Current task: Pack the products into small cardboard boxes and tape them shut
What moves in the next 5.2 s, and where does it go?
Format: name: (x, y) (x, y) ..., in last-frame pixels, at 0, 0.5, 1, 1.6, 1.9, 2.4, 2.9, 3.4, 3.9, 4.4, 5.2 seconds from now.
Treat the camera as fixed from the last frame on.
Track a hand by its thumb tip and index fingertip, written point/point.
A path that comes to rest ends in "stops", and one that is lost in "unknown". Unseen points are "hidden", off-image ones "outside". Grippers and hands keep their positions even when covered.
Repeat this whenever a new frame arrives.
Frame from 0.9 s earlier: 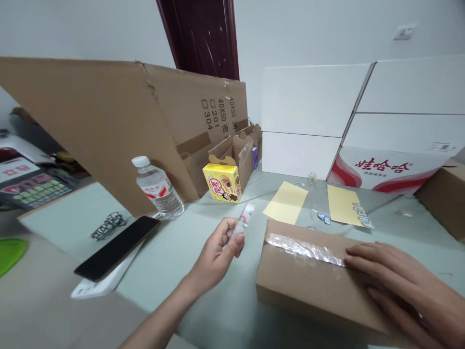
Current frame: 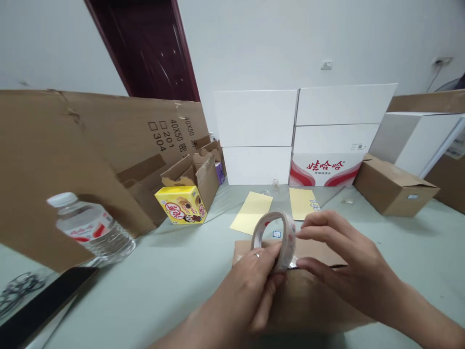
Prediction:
roll of clear tape: (274, 240) (280, 240) (290, 217) (260, 229) (262, 237) (260, 233) (262, 234) (261, 238) (259, 235) (268, 233) (259, 235)
green utility knife: (383, 272) (383, 272) (383, 272) (383, 272) (383, 272) (383, 272) (383, 272) (383, 272) (383, 272) (357, 261) (317, 243)
left hand: (277, 276)/(297, 250) (285, 279)/(307, 255) (267, 233)/(292, 256) (244, 215)/(248, 217) (261, 211)/(254, 233) (277, 217)/(258, 233) (282, 217)/(268, 231) (267, 228)/(262, 223) (263, 225)/(260, 225) (262, 230)/(258, 223) (257, 223)/(256, 221)
right hand: (304, 253)/(300, 241) (311, 240)/(305, 253) (322, 213)/(323, 227) (317, 239)/(321, 252) (319, 259)/(320, 272) (319, 263)/(312, 275) (319, 268)/(305, 277) (302, 333)/(284, 269) outside/(289, 275) (356, 264)/(355, 257) (337, 241)/(315, 235)

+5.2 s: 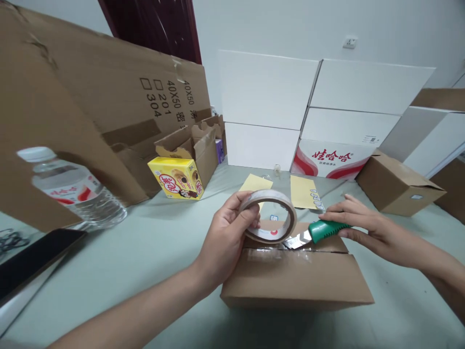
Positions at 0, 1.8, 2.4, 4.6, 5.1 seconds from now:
brown cardboard box: (296, 271) (261, 257) (238, 248) (436, 206) (418, 189)
roll of clear tape: (269, 216) (188, 248) stops
green utility knife: (320, 231) (357, 245) stops
left hand: (260, 204)/(258, 201) (228, 258)/(230, 212) (199, 209)/(203, 194) unknown

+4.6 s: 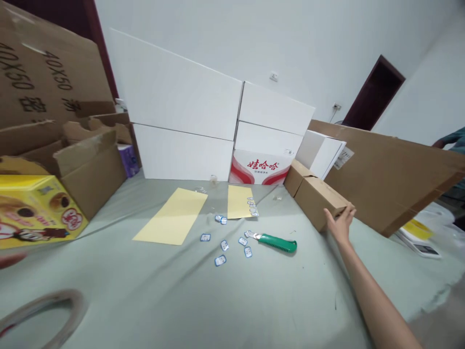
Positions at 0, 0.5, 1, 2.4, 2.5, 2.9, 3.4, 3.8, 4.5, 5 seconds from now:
brown cardboard box: (321, 202) (301, 194) stops
brown cardboard box with notched flaps: (76, 170) (76, 170) (76, 170) (196, 310) (181, 311) (218, 283) (214, 286) (218, 276) (226, 273) (221, 276)
roll of clear tape: (40, 322) (40, 322) (40, 322) (40, 322) (40, 322) (40, 322) (40, 322) (40, 322) (28, 338) (147, 234)
yellow snack box: (36, 210) outside hidden hidden hidden (225, 278) (225, 278) hidden hidden hidden
right hand: (329, 207)/(338, 201) (284, 204)/(290, 187) (236, 243)/(237, 214) unknown

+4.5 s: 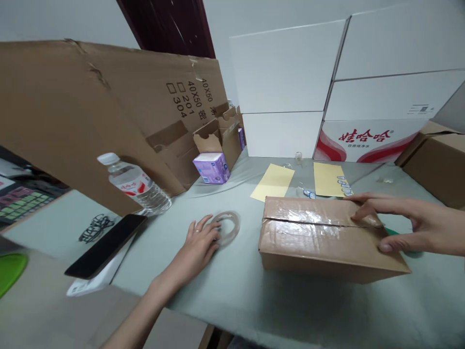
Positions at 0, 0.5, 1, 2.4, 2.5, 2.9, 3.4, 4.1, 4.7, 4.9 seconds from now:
roll of clear tape: (224, 229) (278, 188) (324, 203) (326, 201) (329, 201) (334, 197) (351, 178) (307, 193) (314, 197) (313, 197)
left hand: (217, 242)/(221, 244) (279, 206)/(279, 190) (327, 225)/(339, 216) (323, 226)/(339, 223) (320, 223)/(331, 222) (316, 210)/(305, 218) (307, 180)/(316, 181) (292, 184)/(295, 187) (301, 188)/(308, 189) (300, 188)/(306, 188)
right hand: (374, 239)/(353, 217) (372, 244)/(354, 224) (363, 214)/(358, 204) (358, 214)/(366, 229) (359, 211)/(370, 225) (363, 200)/(377, 209) (380, 215)/(399, 229) (353, 222)/(345, 227) (343, 241)/(331, 240) (330, 268)/(315, 228)

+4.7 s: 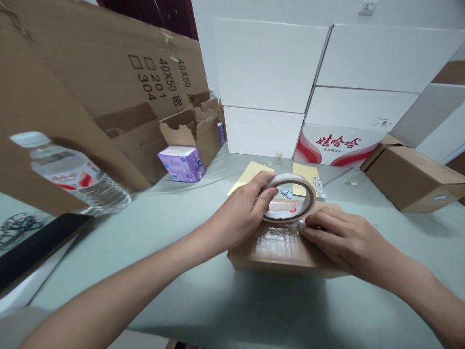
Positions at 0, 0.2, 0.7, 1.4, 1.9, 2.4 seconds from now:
roll of clear tape: (288, 198) (287, 197) (283, 195) (283, 195) (283, 195) (241, 173)
green utility knife: hidden hidden (364, 236) (344, 216) (327, 213) (344, 183)
left hand: (277, 188)/(284, 189) (276, 187)/(282, 187) (274, 196)/(271, 196) (272, 196)/(271, 188) (268, 195)/(270, 193) (230, 172)/(232, 173)
right hand: (313, 241)/(302, 240) (300, 269)/(288, 228) (361, 223)/(353, 217) (361, 220)/(339, 206) (340, 214)/(318, 203) (349, 194)/(336, 182)

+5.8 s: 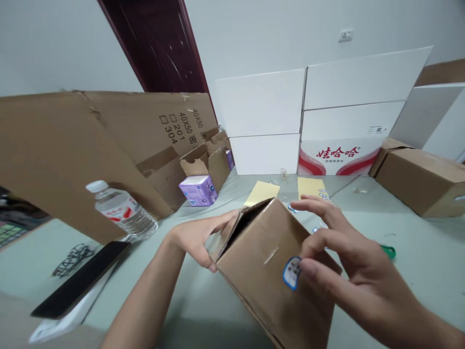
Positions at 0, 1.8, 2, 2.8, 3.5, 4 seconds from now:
brown cardboard box with notched flaps: (276, 271) hidden outside hidden hidden hidden
purple tissue pack: (198, 190) (198, 190) (198, 190) (193, 193) (222, 192) (228, 193)

